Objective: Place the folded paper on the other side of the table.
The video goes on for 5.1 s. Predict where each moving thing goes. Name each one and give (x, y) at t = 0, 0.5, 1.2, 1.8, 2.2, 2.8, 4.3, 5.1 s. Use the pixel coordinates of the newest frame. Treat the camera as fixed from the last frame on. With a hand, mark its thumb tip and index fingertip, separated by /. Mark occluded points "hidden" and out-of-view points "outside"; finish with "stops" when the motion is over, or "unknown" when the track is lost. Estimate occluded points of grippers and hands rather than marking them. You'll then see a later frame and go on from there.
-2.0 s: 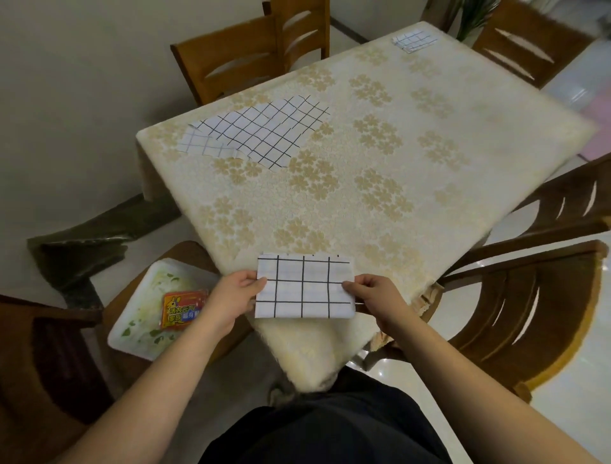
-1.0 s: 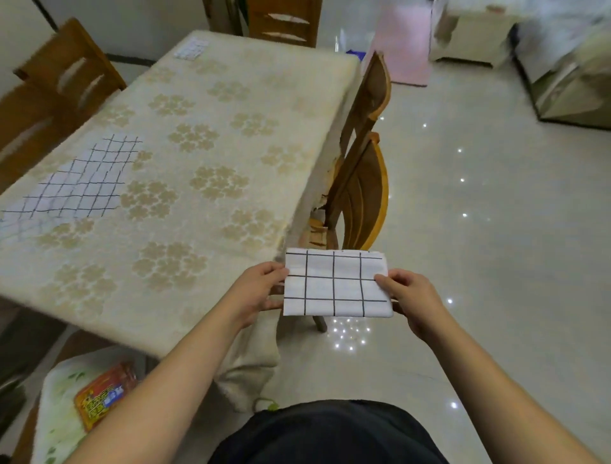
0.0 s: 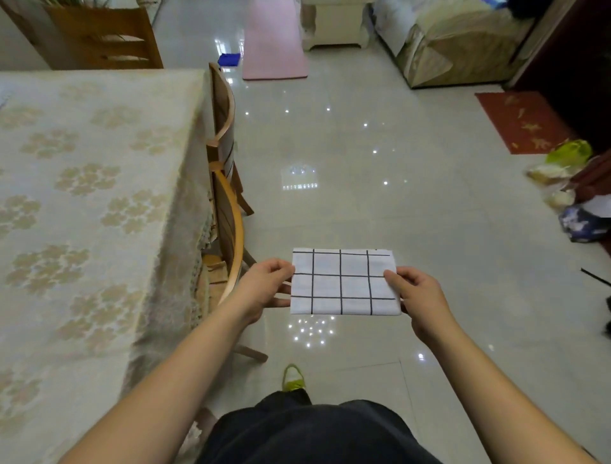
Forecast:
small folded white grid-patterned paper: (344, 282) (347, 213) (362, 134) (316, 92) (303, 64) (295, 24) outside outside
left hand: (294, 265)/(298, 270) (304, 198)/(309, 205) (327, 127)/(330, 134) (285, 91)/(288, 94) (275, 62)/(275, 66) (272, 25)/(274, 29) outside outside
right hand: (386, 273)/(382, 275) (385, 208)/(381, 211) (390, 126)/(390, 131) (341, 83)/(340, 86) (325, 56)/(324, 59) (313, 14)/(313, 19) outside outside

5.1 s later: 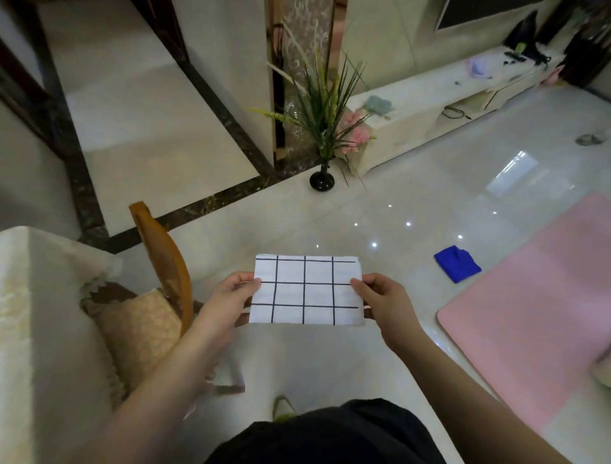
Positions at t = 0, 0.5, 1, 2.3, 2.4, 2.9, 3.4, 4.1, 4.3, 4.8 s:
small folded white grid-patterned paper: (306, 290) (299, 196) (256, 152) (86, 96) (73, 95) outside outside outside outside outside
left hand: (261, 282)/(264, 281) (259, 196)/(263, 196) (220, 158)/(222, 162) (59, 110)/(64, 113) (46, 111)/(52, 114) outside outside outside outside outside
right hand: (355, 283)/(352, 287) (331, 183)/(330, 188) (280, 135)/(279, 138) (97, 80)/(100, 83) (82, 80)/(85, 83) outside outside outside outside outside

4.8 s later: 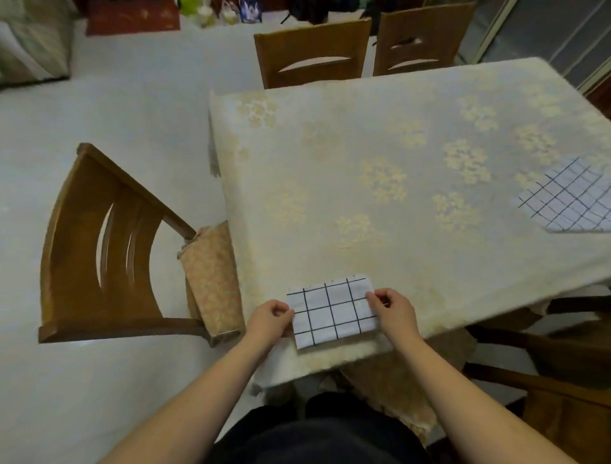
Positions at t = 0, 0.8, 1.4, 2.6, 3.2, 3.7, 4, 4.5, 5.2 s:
left hand: (291, 311)/(289, 312) (297, 308)/(292, 311) (328, 324)/(312, 293) (324, 315)/(307, 289) (217, 379)/(198, 342) outside outside outside outside
right hand: (367, 294)/(369, 301) (368, 292)/(373, 296) (337, 309)/(339, 283) (341, 309)/(337, 285) (246, 366)/(234, 335) outside outside outside outside

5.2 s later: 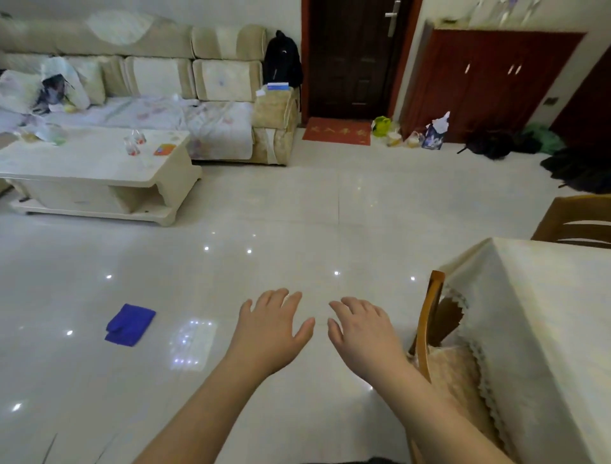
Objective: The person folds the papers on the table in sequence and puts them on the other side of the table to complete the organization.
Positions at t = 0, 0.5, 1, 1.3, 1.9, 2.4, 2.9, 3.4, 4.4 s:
left hand: (310, 315)/(298, 287) (321, 230)/(316, 215) (347, 174)/(344, 162) (358, 151)/(358, 139) (412, 137)/(416, 131) (470, 125)/(471, 133) (504, 116)/(508, 121) (556, 114)/(557, 124) outside
right hand: (329, 317)/(330, 298) (344, 243)/(345, 235) (371, 187)/(375, 184) (377, 164)/(383, 163) (423, 146)/(430, 148) (479, 135)/(482, 146) (511, 121)/(517, 128) (558, 124)/(564, 131) outside

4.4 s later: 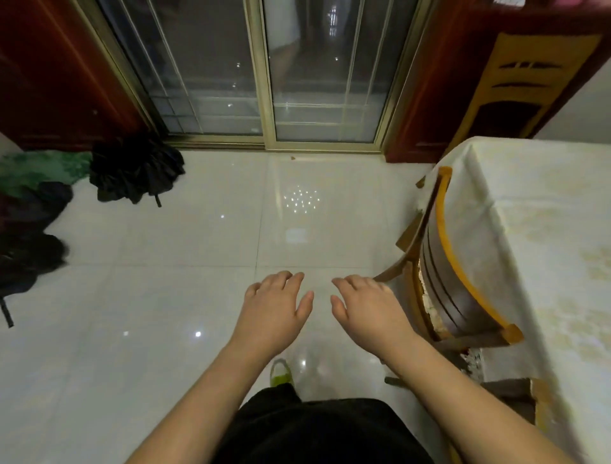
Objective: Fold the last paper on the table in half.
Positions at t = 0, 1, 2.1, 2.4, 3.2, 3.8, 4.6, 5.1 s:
left hand: (311, 289)/(303, 267) (383, 125)/(377, 124) (445, 71)/(451, 83) (481, 85)/(491, 89) (588, 81)/(595, 102) outside outside outside/(604, 172)
right hand: (333, 294)/(333, 275) (390, 132)/(388, 143) (453, 89)/(454, 106) (487, 95)/(485, 110) (583, 107)/(598, 117) outside outside outside

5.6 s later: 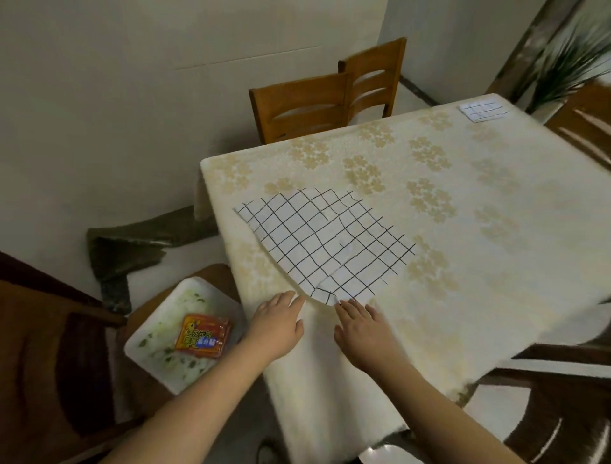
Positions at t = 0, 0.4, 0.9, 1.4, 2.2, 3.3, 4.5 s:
large white grid-patterned paper sheet: (325, 243) (336, 285) (334, 287) (332, 295) (331, 295) (337, 233) (315, 309)
left hand: (305, 314)/(304, 289) (314, 338)/(319, 309) (315, 313)/(308, 284) (304, 306)/(299, 293) (299, 295)/(298, 295) (271, 215)/(280, 200) (263, 338)/(266, 326)
right hand: (339, 335)/(342, 327) (337, 395)/(336, 379) (370, 320)/(364, 301) (365, 258)/(356, 242) (362, 260)/(361, 256) (411, 217)/(411, 213) (363, 345)/(347, 331)

